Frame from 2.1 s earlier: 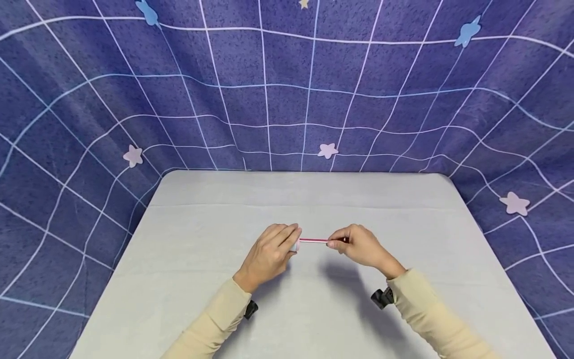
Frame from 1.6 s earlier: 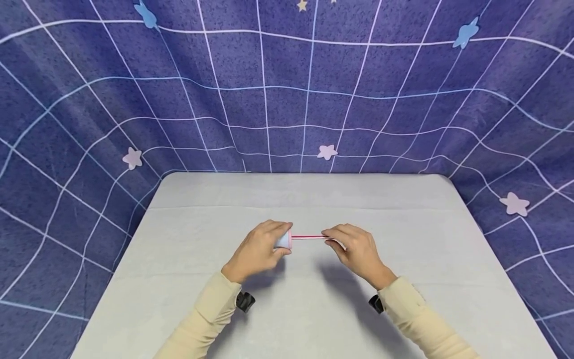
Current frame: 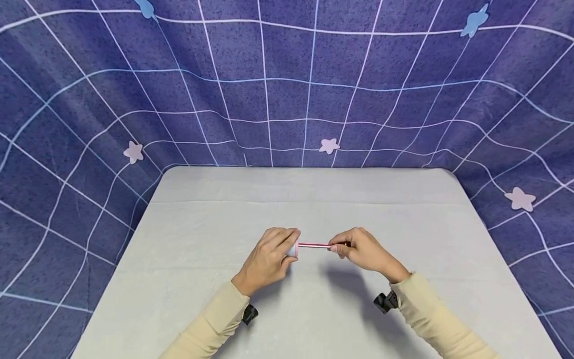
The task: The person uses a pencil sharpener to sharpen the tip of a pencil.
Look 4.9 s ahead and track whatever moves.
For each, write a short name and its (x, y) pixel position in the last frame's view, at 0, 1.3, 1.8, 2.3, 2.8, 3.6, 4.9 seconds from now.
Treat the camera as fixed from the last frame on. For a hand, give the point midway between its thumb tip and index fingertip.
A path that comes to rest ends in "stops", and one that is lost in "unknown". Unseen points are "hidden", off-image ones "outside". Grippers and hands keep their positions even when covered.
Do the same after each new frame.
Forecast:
light blue and pink pencil sharpener: (292, 250) (287, 242) (291, 245) (292, 247) (289, 240) (285, 237) (291, 245)
red and white striped pencil: (324, 246) (322, 241) (322, 242) (322, 243) (321, 237) (318, 235) (321, 240)
left hand: (294, 244) (290, 241) (292, 240) (292, 241) (289, 237) (287, 234) (291, 240)
right hand: (323, 249) (324, 241) (321, 245) (321, 246) (322, 238) (320, 232) (320, 243)

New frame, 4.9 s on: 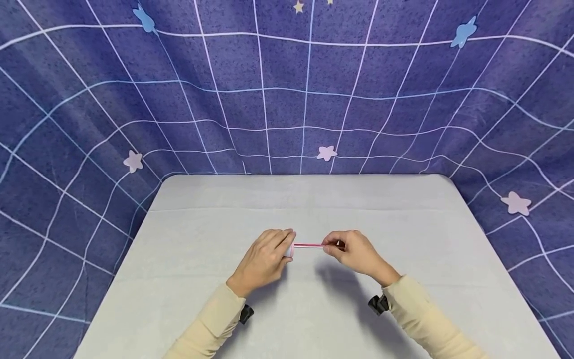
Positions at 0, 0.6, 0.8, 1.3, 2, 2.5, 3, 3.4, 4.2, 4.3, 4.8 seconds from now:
light blue and pink pencil sharpener: (290, 251) (285, 242) (284, 240) (286, 248) (292, 251) (287, 243) (281, 242) (284, 241) (293, 255) (293, 255) (294, 247)
right hand: (318, 249) (322, 237) (322, 236) (323, 244) (324, 249) (323, 240) (321, 236) (322, 238) (324, 257) (323, 258) (325, 248)

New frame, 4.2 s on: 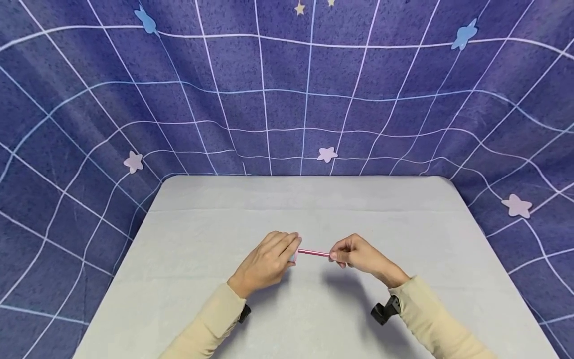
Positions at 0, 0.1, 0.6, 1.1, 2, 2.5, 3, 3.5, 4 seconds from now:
light blue and pink pencil sharpener: (293, 256) (293, 256) (294, 248) (285, 243) (292, 252) (296, 253) (286, 243) (281, 246) (292, 254)
red and white striped pencil: (323, 254) (323, 255) (324, 246) (319, 240) (322, 247) (326, 249) (319, 240) (316, 246) (321, 250)
right hand: (324, 258) (323, 259) (325, 249) (321, 237) (321, 250) (327, 254) (321, 240) (319, 246) (321, 254)

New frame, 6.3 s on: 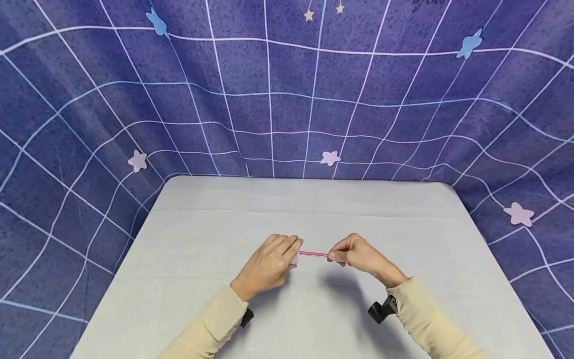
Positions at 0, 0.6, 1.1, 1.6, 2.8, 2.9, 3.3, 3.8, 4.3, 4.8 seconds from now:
light blue and pink pencil sharpener: (294, 259) (286, 249) (285, 248) (291, 253) (294, 260) (291, 255) (280, 250) (278, 253) (290, 268) (287, 260)
red and white striped pencil: (323, 255) (319, 245) (321, 246) (323, 248) (325, 257) (323, 253) (317, 248) (315, 254) (323, 268) (320, 258)
left hand: (292, 252) (288, 244) (288, 245) (291, 247) (293, 251) (290, 249) (285, 249) (283, 255) (291, 264) (288, 256)
right hand: (322, 259) (322, 246) (326, 243) (324, 248) (326, 260) (323, 257) (322, 247) (319, 255) (326, 273) (320, 263)

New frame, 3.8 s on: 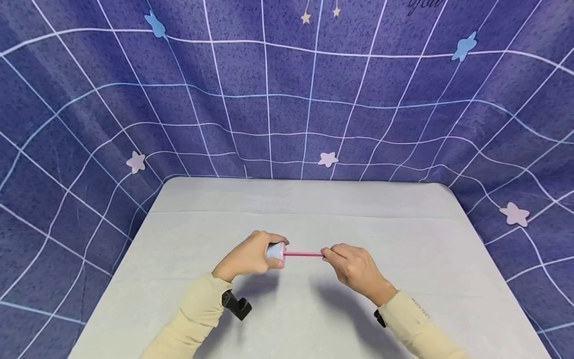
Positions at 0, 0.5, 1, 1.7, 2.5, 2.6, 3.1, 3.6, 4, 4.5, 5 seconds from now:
light blue and pink pencil sharpener: (275, 253) (287, 268) (284, 260) (281, 253) (285, 255) (284, 253) (278, 246) (286, 250) (289, 259) (288, 254) (281, 242)
red and white striped pencil: (312, 254) (320, 268) (318, 258) (314, 249) (315, 252) (314, 249) (313, 245) (318, 246) (317, 254) (318, 250) (316, 241)
left hand: (281, 255) (289, 264) (286, 256) (283, 253) (284, 245) (282, 244) (283, 247) (287, 247) (287, 245) (288, 249) (286, 242)
right hand: (317, 255) (323, 273) (318, 263) (318, 247) (317, 257) (314, 254) (319, 240) (318, 245) (315, 261) (317, 252) (321, 239)

